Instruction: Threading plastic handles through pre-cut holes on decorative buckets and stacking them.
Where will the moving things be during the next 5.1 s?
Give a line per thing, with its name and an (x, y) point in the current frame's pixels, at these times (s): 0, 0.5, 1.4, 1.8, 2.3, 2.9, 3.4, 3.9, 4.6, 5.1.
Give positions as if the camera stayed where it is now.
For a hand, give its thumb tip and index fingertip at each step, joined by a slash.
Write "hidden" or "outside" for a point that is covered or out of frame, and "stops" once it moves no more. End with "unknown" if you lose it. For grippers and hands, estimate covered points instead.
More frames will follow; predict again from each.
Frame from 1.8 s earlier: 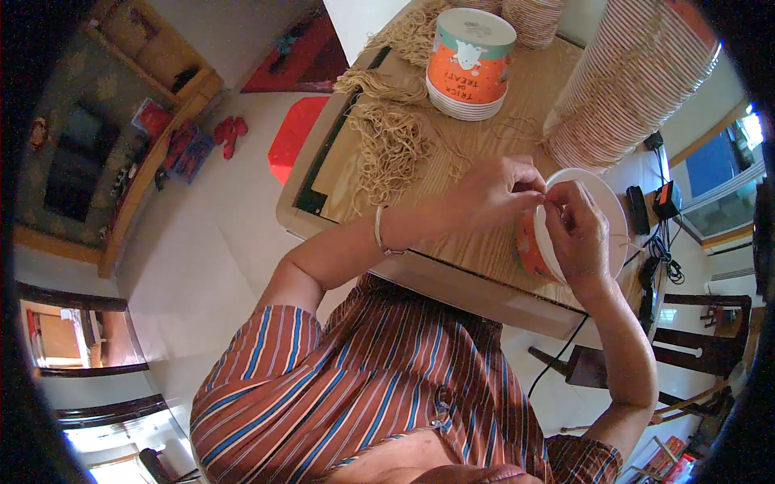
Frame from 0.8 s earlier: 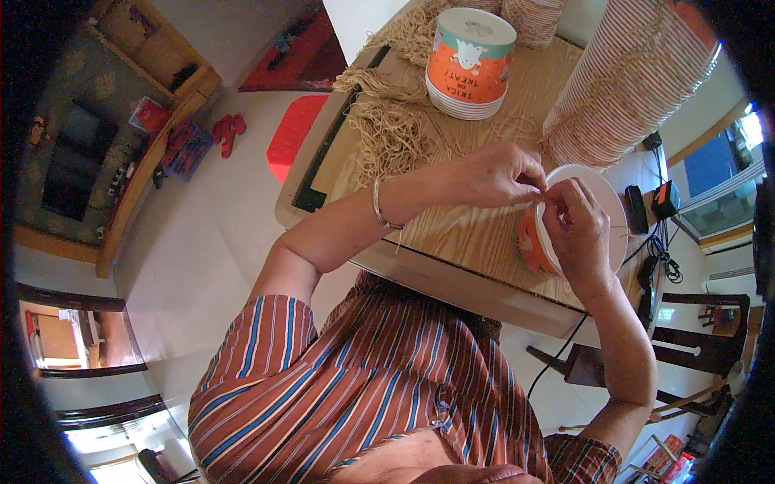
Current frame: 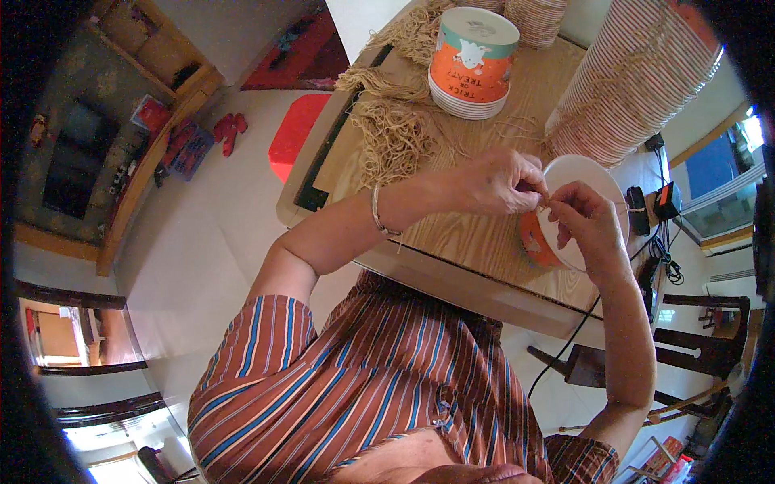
left hand: (535, 201)/(541, 202) (540, 201)/(540, 198) (536, 203)/(538, 195) (534, 206)/(537, 198) (533, 205)/(534, 200) (533, 199)/(536, 202) (538, 199)/(538, 201) (543, 214)/(541, 205) (538, 204)/(541, 208) (542, 201)/(543, 205)

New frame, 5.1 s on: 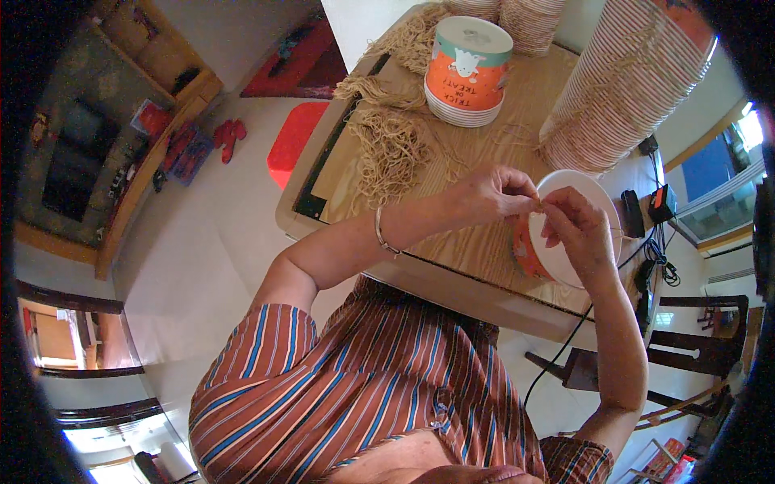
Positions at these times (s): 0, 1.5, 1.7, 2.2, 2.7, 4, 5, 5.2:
left hand: (535, 206)/(536, 209) (539, 212)/(540, 210) (540, 214)/(539, 212) (541, 213)/(541, 210) (542, 214)/(540, 215) (536, 216)/(537, 212) (523, 217)/(524, 206) (538, 219)/(541, 209)
right hand: (547, 207)/(543, 207) (551, 207)/(549, 211) (556, 197)/(551, 215) (549, 205)/(548, 209) (560, 194)/(558, 214) (556, 204)/(558, 218) stops

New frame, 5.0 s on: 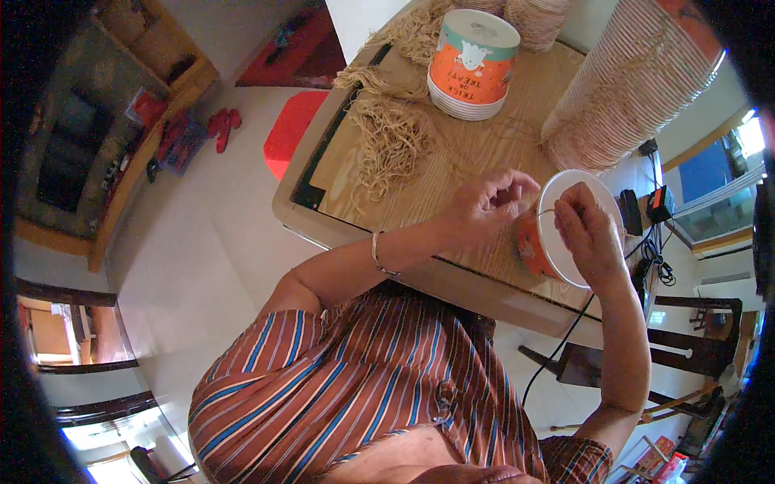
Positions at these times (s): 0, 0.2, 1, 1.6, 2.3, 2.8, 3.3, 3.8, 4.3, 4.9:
orange Halloween paper bucket: (567, 230) (567, 230) (567, 231) (569, 237) (573, 236) (557, 248) (565, 253) (564, 249) (560, 252) hidden
tan twine handle: (547, 212) (551, 209) (562, 214) (557, 209) (579, 207) (571, 188) (611, 284) (607, 273) hidden hidden
left hand: (526, 212)/(527, 202) (541, 216)/(544, 206) (534, 224)/(532, 219) (499, 186)/(502, 175) (530, 206)/(529, 202) (520, 197)/(513, 200) (526, 203)/(520, 194) (531, 207)/(520, 208) (524, 207)/(516, 205) unknown
right hand: (561, 205)/(561, 212) (559, 204)/(561, 211) (588, 179)/(590, 179) (579, 185)/(581, 182) (627, 216)/(628, 217) (578, 186)/(580, 194) (630, 248)/(637, 256) (608, 267)/(609, 288) (597, 284)/(597, 299) unknown

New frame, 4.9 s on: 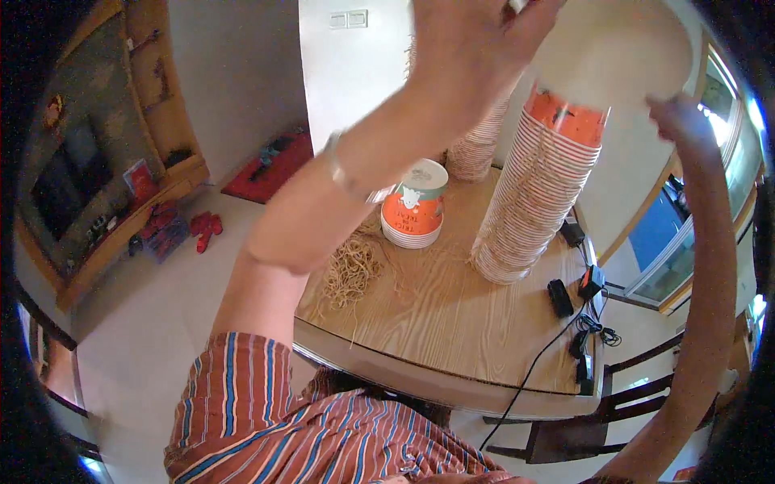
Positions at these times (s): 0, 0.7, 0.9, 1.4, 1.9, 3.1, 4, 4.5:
orange Halloween paper bucket: (612, 48) (600, 34) (596, 39) (580, 57) (572, 77) (565, 93) stops
left hand: (563, 5)/outside (573, 41)/(587, 31) (560, 58)/(579, 53) (540, 84)/(564, 82) (525, 110)/(550, 107) (524, 127)/(541, 121) (524, 132)/(543, 125) (504, 132)/(518, 116)
right hand: (650, 99)/(650, 103) (602, 60)/(599, 51) (601, 75)/(592, 65) (601, 109)/(597, 98) (599, 119)/(595, 108) (590, 129)/(581, 125) (592, 130)/(578, 125) (614, 147)/(610, 138)

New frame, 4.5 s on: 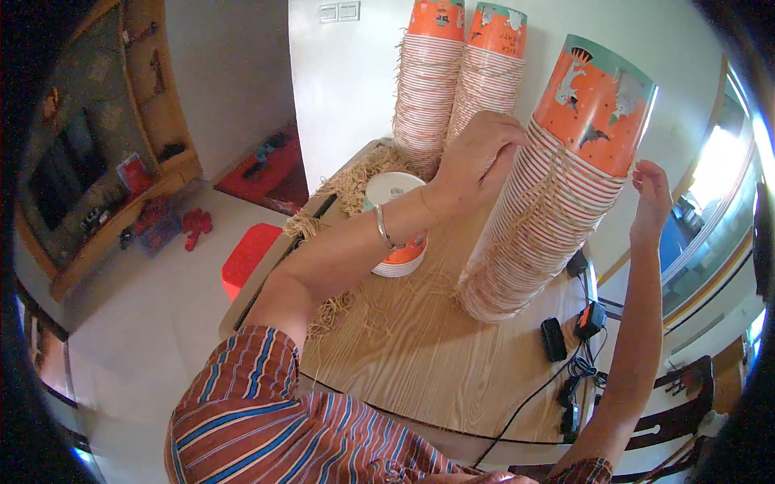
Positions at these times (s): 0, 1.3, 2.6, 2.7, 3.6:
nested pair of orange Halloween paper buckets: (395, 218) (377, 236) (372, 202) (377, 202) (369, 210)
left hand: (509, 152)/(528, 132) (424, 208)/(403, 153) (398, 183)/(388, 143) (398, 184)/(388, 145) (397, 170)/(380, 120)
right hand: (642, 173)/(639, 160) (429, 312)/(421, 298) (436, 260)/(431, 257) (434, 262)/(429, 259) (429, 236)/(418, 230)

